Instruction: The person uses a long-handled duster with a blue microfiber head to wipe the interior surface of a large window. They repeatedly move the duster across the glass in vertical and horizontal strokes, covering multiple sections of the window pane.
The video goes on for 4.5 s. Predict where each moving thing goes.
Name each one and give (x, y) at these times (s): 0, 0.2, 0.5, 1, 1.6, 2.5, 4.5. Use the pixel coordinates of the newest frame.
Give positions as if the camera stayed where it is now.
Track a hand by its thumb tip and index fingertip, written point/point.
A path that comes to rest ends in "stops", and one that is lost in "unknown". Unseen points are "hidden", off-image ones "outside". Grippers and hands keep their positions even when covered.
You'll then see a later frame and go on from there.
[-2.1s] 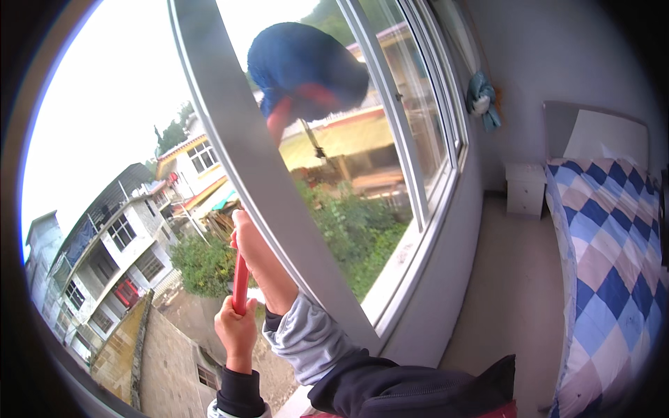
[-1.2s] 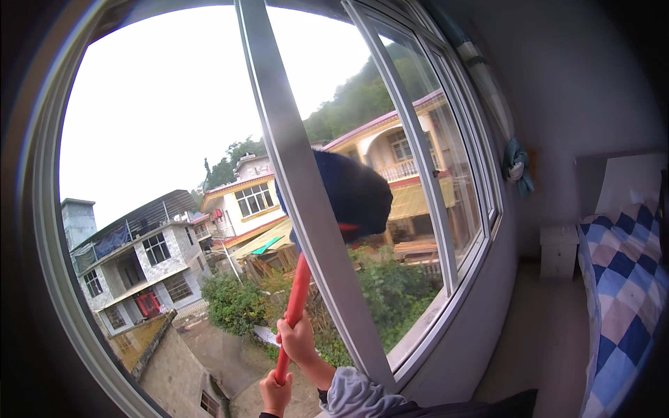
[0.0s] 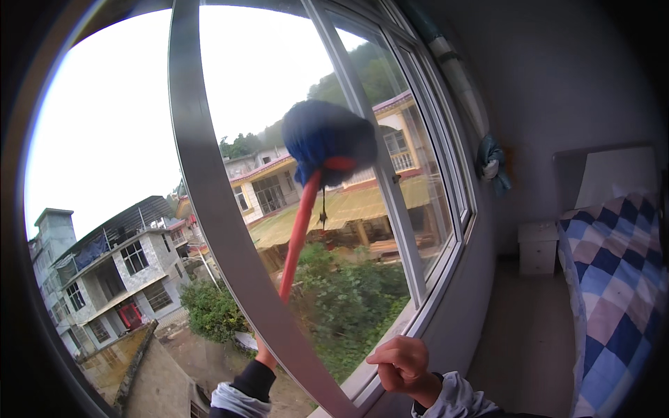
red long-handled duster with blue head: (296, 246) (320, 299) (305, 257) (200, 190) (225, 252) (118, 299) (584, 138)
left hand: (276, 323)/(279, 319) (305, 380)/(301, 374) (291, 339)/(292, 332) (207, 175)/(215, 178) (247, 289)/(239, 292) (160, 362)/(158, 371) outside
right hand: (384, 357)/(373, 359) (402, 365)/(392, 368) (431, 364)/(425, 365) (462, 348)/(457, 346) (451, 363)/(446, 361) (425, 393)/(418, 394) (608, 95)/(591, 103)

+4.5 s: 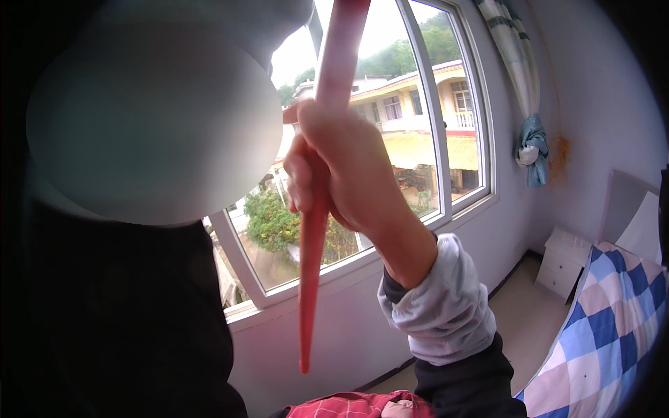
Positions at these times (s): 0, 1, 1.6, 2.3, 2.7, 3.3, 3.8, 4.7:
red long-handled duster with blue head: (322, 157) (267, 162) (254, 175) (238, 130) (225, 143) (172, 182) (163, 177) (161, 208)
left hand: outside (291, 195)/(284, 194) (276, 205)/(269, 208) (220, 131)/(221, 127) (265, 323)/(277, 304) (236, 291)/(239, 297) (204, 266)/(206, 274) (230, 285)/(234, 295)
right hand: (298, 110)/(281, 128) (290, 289)/(286, 286) (288, 275)/(291, 286) (226, 111)/(230, 131) (227, 173)/(220, 193) (171, 174)/(172, 192) (157, 150)/(159, 166) (156, 210)/(167, 207)

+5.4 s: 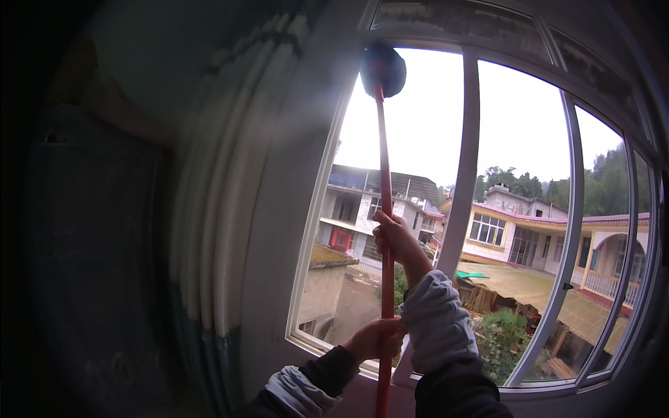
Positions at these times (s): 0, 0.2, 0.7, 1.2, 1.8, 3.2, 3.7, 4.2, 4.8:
red long-handled duster with blue head: (387, 219) (379, 212) (360, 219) (364, 209) (375, 246) (368, 183) (370, 177) (371, 207) (405, 249)
left hand: (398, 319)/(398, 328) (389, 294)/(390, 296) (366, 287)/(364, 289) (368, 285)/(366, 287) (363, 374)/(358, 381) (352, 314)/(350, 316) (363, 321)/(360, 327) (355, 367)/(352, 371) outside
right hand: (376, 212)/(375, 220) (368, 194)/(371, 203) (353, 200)/(360, 207) (356, 191)/(365, 196) (354, 295)/(362, 293) (363, 151)/(365, 153) (361, 156)/(364, 159) (360, 190)/(363, 193) (372, 334)/(376, 335)

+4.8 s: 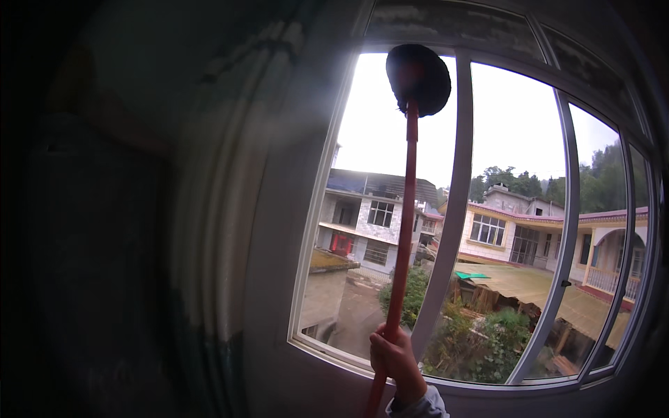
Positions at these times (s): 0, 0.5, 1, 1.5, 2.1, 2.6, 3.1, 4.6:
red long-handled duster with blue head: (403, 251) (579, 285) (627, 307) (621, 306) (638, 334) hidden hidden hidden
white-framed sliding window sash with handle: (533, 235) (533, 235) (531, 244) (524, 256) (520, 266) (528, 266) (539, 266) (539, 266)
left hand: outside outside (416, 350)/(398, 336) (423, 327)/(400, 311) (392, 321)/(376, 308) unknown
right hand: (374, 334)/(377, 335) outside outside outside/(549, 417) outside outside (591, 416)/outside unknown

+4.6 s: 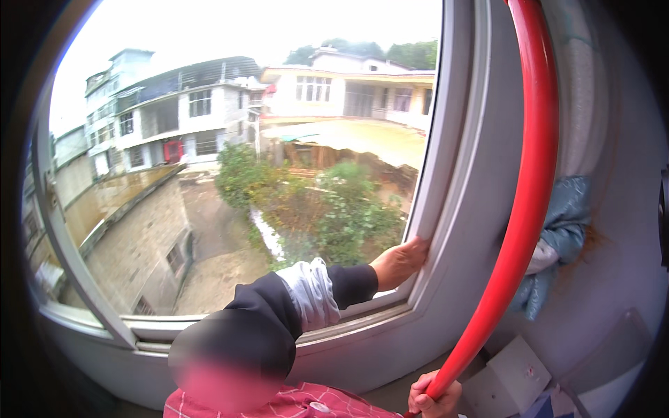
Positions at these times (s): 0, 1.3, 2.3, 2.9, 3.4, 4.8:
red long-handled duster with blue head: (531, 204) (440, 112) (439, 125) (462, 155) (481, 176) (456, 188)
left hand: (410, 266)/(419, 254) (157, 275)/(130, 278) (118, 274)/(103, 282) (345, 229)/(350, 214) (408, 239)/(425, 225) (66, 250)/(51, 242)
right hand: (416, 397)/(417, 387) (396, 342)/(381, 335) (368, 333)/(360, 326) (419, 348)/(408, 339) (444, 356)/(434, 349) (393, 345)/(385, 341)

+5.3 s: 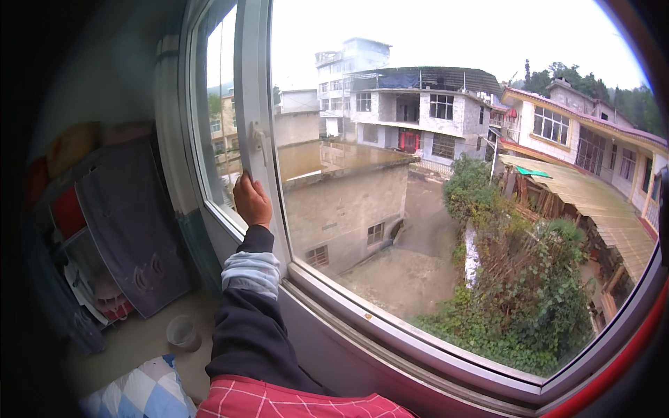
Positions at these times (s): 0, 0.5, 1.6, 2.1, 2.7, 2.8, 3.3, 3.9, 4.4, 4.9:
red long-handled duster with blue head: hidden (641, 322) hidden hidden hidden hidden (634, 196) (620, 185) (609, 109) (591, 146)
white-framed sliding window sash with dark latch: (450, 136) (450, 136) (450, 136) (463, 122) (437, 110) (424, 112) (360, 113) (367, 117) stops
left hand: (257, 182)/(246, 170) (304, 181)/(282, 169) (560, 402)/(577, 392) (571, 366)/(572, 359) (551, 359)/(541, 351) (532, 360)/(525, 354) (468, 341)/(467, 338) (391, 351)/(396, 344) (347, 348)/(351, 342) (505, 361)/(507, 327)
right hand: outside outside outside outside outside outside outside (606, 216)/(599, 223) (562, 9)/(574, 31) unknown

